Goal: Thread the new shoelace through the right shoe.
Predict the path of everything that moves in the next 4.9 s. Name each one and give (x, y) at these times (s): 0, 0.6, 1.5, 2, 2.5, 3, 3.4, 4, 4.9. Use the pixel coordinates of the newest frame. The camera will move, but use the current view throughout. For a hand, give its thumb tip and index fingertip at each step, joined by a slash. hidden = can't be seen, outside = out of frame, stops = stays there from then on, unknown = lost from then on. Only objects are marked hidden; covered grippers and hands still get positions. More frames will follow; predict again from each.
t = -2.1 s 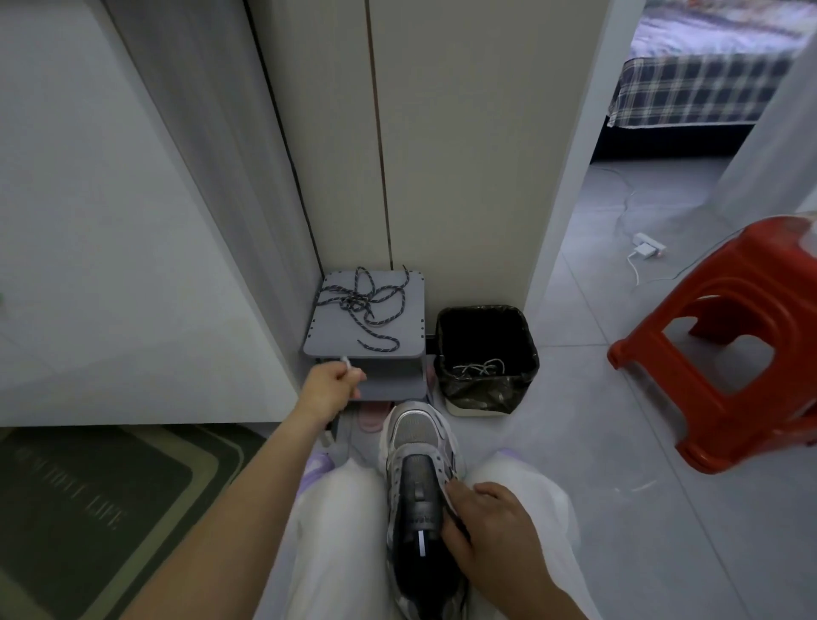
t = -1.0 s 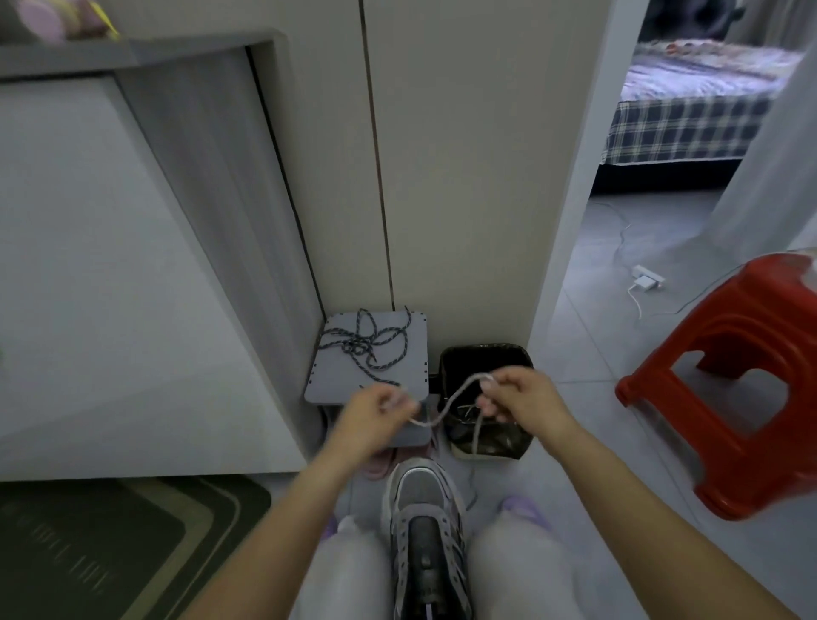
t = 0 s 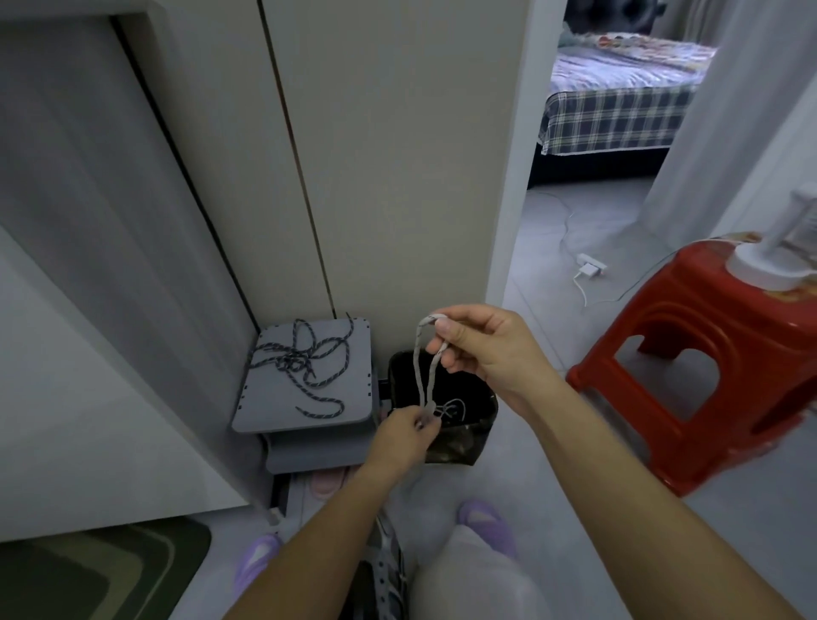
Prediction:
white shoelace: (428, 364) (447, 300) (435, 414) stops
dark speckled shoelace: (308, 381) (308, 381) (308, 381) (302, 372) (295, 362) (296, 285) (327, 284) (272, 276) (261, 524)
left hand: (441, 417)/(434, 427) (429, 282)/(438, 282) unknown
right hand: (436, 323)/(428, 320) (440, 295)/(449, 311) unknown

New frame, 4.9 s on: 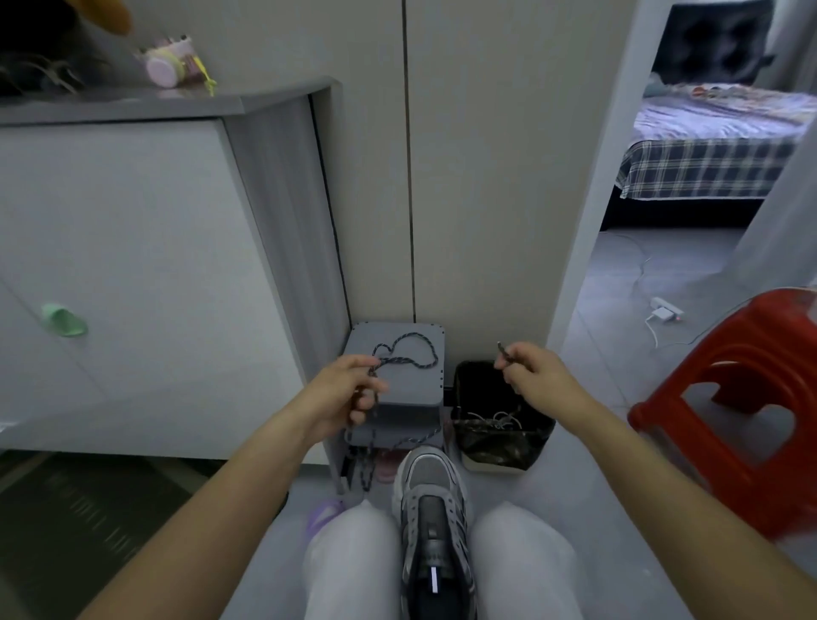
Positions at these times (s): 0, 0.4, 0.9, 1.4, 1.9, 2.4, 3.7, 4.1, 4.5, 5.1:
dark speckled shoelace: (373, 441) (402, 438) (413, 415) (483, 493) (427, 484) (420, 486) (421, 553) (434, 551) (400, 533) (409, 553)
gray sneaker: (434, 537) (434, 537) (434, 537) (434, 537) (439, 566) (438, 569) (451, 609) (461, 615) outside (452, 614)
left hand: (367, 380)/(377, 365) (417, 387)/(406, 366) (392, 458)/(396, 479) (390, 432)/(404, 452) (440, 499)/(440, 502) (426, 499)/(415, 485) (431, 568)/(430, 567) (453, 556)/(447, 551) (452, 546)/(443, 558) outside
right hand: (507, 367)/(496, 368) (411, 376)/(411, 411) (425, 377)/(426, 390) (464, 430)/(453, 425) (460, 485)/(460, 490) (442, 486)/(446, 487) (452, 550)/(457, 557) (465, 539)/(465, 548) (465, 546)/(465, 554) (462, 595)/(458, 545)

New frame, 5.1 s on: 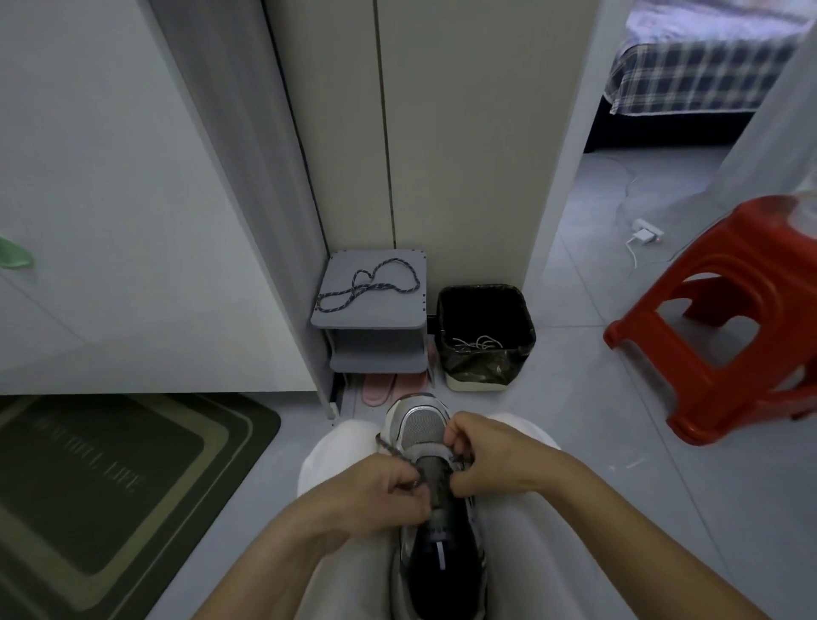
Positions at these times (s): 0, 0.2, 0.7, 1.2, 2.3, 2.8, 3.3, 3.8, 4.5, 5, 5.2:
dark speckled shoelace: (396, 451) (398, 454) (400, 372) (439, 444) (430, 408) (391, 416) (409, 433) (395, 364) (428, 421) (472, 413) (449, 420)
left hand: (425, 505)/(410, 509) (420, 471)/(401, 488) (401, 373)/(416, 369) (414, 379)/(401, 390) (443, 450)/(448, 409) (434, 459)/(442, 415) (420, 446)/(434, 408) (425, 439)/(436, 412) (413, 453)/(428, 415) (434, 458)/(424, 394) (425, 454)/(415, 394)
right hand: (447, 483)/(442, 443) (431, 466)/(427, 448) (435, 453)/(448, 453) (428, 469)/(435, 463) (412, 371)/(421, 380) (407, 401)/(408, 392) (423, 470)/(432, 474) (419, 406)/(419, 403) (463, 422)/(457, 418) (438, 378)/(424, 379) (452, 376)/(429, 394)

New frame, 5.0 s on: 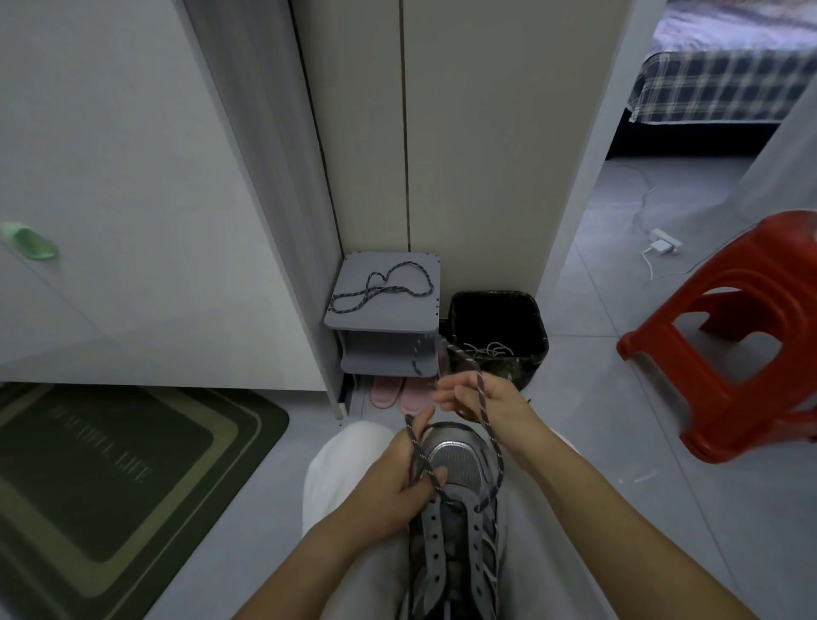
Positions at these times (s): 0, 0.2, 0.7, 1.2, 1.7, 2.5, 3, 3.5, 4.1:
dark speckled shoelace: (486, 422) (463, 429) (425, 407) (437, 461) (399, 445) (405, 441) (468, 497) (445, 520) (439, 448)
gray sneaker: (454, 527) (447, 522) (444, 525) (442, 540) (442, 531) (445, 536) (440, 539) (443, 535) (435, 437)
left hand: (447, 466)/(439, 401) (437, 462)/(430, 401) (432, 458)/(409, 457) (440, 426)/(420, 466) (431, 387)/(436, 411) (445, 477)/(456, 473) (437, 450)/(425, 449) (435, 490)/(400, 499) (432, 385)/(412, 389)
right hand: (453, 385)/(439, 386) (468, 384)/(444, 401) (435, 407)/(427, 402) (416, 412)/(401, 428) (429, 459)/(431, 465) (420, 433)/(420, 458) (453, 393)/(447, 487) (439, 482)/(452, 445) (440, 388)/(444, 359)

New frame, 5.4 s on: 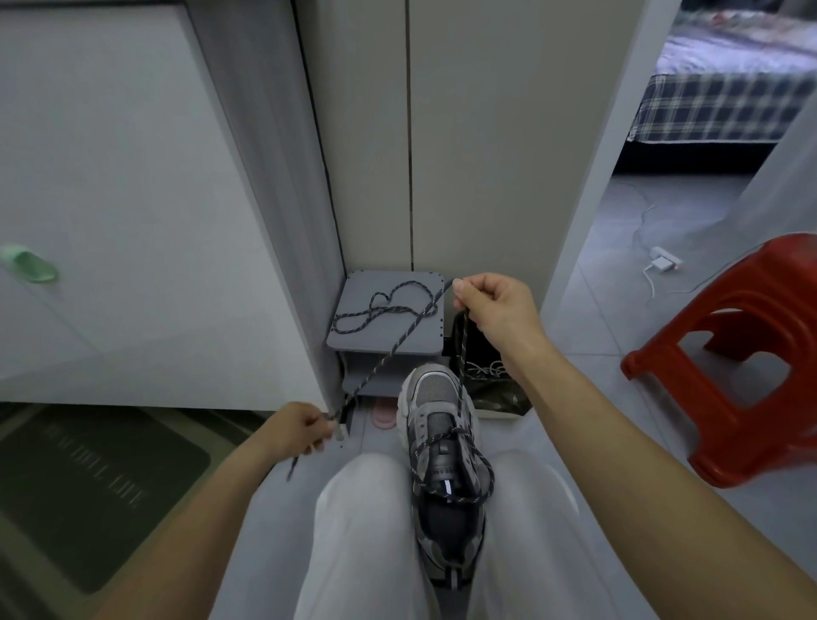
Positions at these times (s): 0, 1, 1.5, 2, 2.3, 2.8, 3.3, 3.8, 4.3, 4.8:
dark speckled shoelace: (431, 307) (419, 375) (420, 371) (424, 371) (425, 372) (415, 373) (420, 372) (466, 439) (407, 365) (423, 336)
left hand: (331, 422)/(325, 440) (405, 399)/(405, 397) (411, 392)/(411, 392) (417, 393)/(419, 390) (418, 407)/(417, 401) (414, 406)/(415, 401) (423, 402)/(415, 413) (430, 404)/(419, 404) (419, 354)/(422, 368) (404, 284)/(407, 306)
right hand: (455, 281)/(452, 296) (433, 408)/(426, 403) (428, 424)/(432, 425) (429, 420)/(428, 418) (426, 421)/(424, 417) (420, 430)/(420, 426) (437, 424)/(430, 426) (492, 433)/(488, 465) (432, 406)/(436, 400) (433, 422)/(437, 430)

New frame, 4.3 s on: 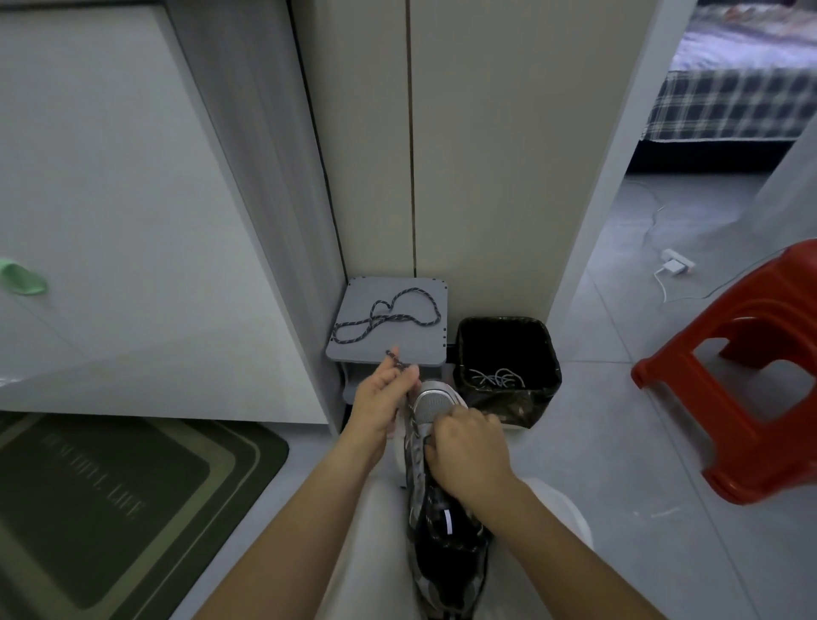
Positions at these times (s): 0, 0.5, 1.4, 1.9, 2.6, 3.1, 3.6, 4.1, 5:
dark speckled shoelace: (406, 384) (423, 354) (408, 419) (429, 410) (423, 415) (449, 429) (480, 465) (462, 439) (465, 346)
left hand: (419, 371)/(422, 387) (403, 298)/(406, 322) (386, 413)/(401, 428) (407, 414)/(409, 417) (406, 411)/(410, 426) (405, 420)/(416, 415) (450, 402)/(443, 419) (446, 309)/(461, 319) (488, 43)/(513, 51)
right hand: (433, 427)/(437, 420) (433, 445)/(438, 455) (421, 433)/(426, 415) (447, 430)/(464, 449) (431, 437)/(442, 429) (463, 413)/(481, 430) (461, 395)/(479, 394) (475, 382)/(491, 423) (511, 177)/(520, 170)

